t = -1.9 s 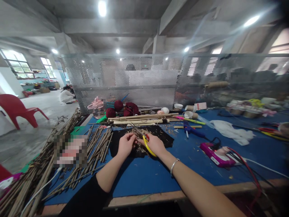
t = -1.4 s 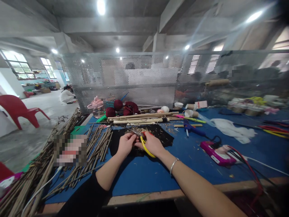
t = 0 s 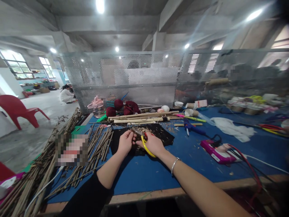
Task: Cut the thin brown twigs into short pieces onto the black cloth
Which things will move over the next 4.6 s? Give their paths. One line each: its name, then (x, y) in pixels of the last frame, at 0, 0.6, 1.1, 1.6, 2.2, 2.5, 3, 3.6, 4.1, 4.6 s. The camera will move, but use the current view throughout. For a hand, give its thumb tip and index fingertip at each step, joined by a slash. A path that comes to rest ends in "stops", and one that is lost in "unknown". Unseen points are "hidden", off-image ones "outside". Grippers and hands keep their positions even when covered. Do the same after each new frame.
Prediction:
scissors with yellow and red handles: (143, 138) (143, 136) (142, 138) (142, 138) (142, 138) (142, 138) (142, 139) (142, 139) (143, 139) (148, 135)

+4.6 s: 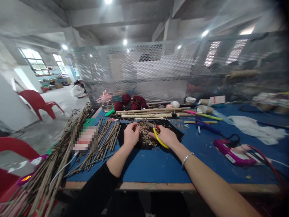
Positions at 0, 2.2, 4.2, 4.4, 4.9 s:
scissors with yellow and red handles: (155, 131) (155, 131) (155, 132) (155, 131) (162, 126)
thin brown twig: hidden hidden (104, 126) (104, 126) (108, 119)
left hand: (139, 127)/(138, 125) (112, 124)/(109, 127) (107, 132)/(104, 134) (106, 132)/(103, 131) (115, 123)/(113, 123)
right hand: (150, 133)/(158, 132) (150, 134)/(155, 132) (151, 133)/(156, 133) (151, 134)/(156, 133) (157, 128)/(164, 129)

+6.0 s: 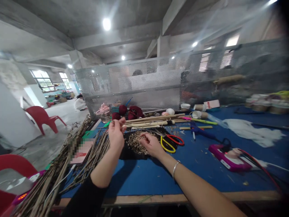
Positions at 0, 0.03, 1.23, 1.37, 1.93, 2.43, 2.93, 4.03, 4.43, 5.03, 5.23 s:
thin brown twig: (121, 124) (125, 126) (151, 132) (150, 131) (148, 133) (156, 132) (160, 133) (140, 152) (137, 139) (138, 142) (139, 143)
thin brown twig: (115, 124) (118, 125) (129, 132) (131, 133) (114, 124) (109, 133) hidden hidden hidden hidden hidden
left hand: (116, 119)/(119, 121) (121, 122)/(123, 124) (135, 133)/(136, 134) (136, 134)/(138, 134) (122, 129)/(122, 128) (119, 139)/(116, 136) (153, 157)/(153, 158) (140, 137)/(141, 139) (132, 131)/(136, 133) (135, 134)/(136, 139) (136, 135)/(138, 138)
right hand: (141, 139)/(141, 139) (142, 138)/(141, 139) (142, 137)/(140, 143) (141, 139)/(140, 145) (147, 139)/(149, 145) (156, 129)/(157, 135) (159, 127)/(159, 132) (158, 135)/(164, 136) (139, 140)/(140, 146) (140, 144)/(140, 147) (142, 145)/(142, 149)

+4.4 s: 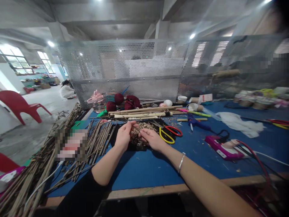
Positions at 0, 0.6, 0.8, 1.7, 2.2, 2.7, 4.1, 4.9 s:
scissors with yellow and red handles: (165, 131) (165, 131) (165, 131) (165, 131) (163, 130) (162, 130) (145, 133) (145, 134)
short broken twig piece: hidden hidden (145, 138) (144, 150) stops
left hand: (132, 122)/(136, 124) (135, 125)/(136, 130) (137, 126)/(138, 129) (136, 127)/(137, 126) (137, 127)/(137, 128) (138, 128)/(136, 130) (141, 130)/(140, 129) (142, 131)/(141, 132)
right hand: (139, 132)/(140, 138) (141, 136)/(140, 139) (143, 137)/(143, 141) (153, 128)/(153, 126) (163, 132)/(166, 126) (162, 131)/(165, 126) (141, 141)/(145, 131) (139, 141)/(144, 133)

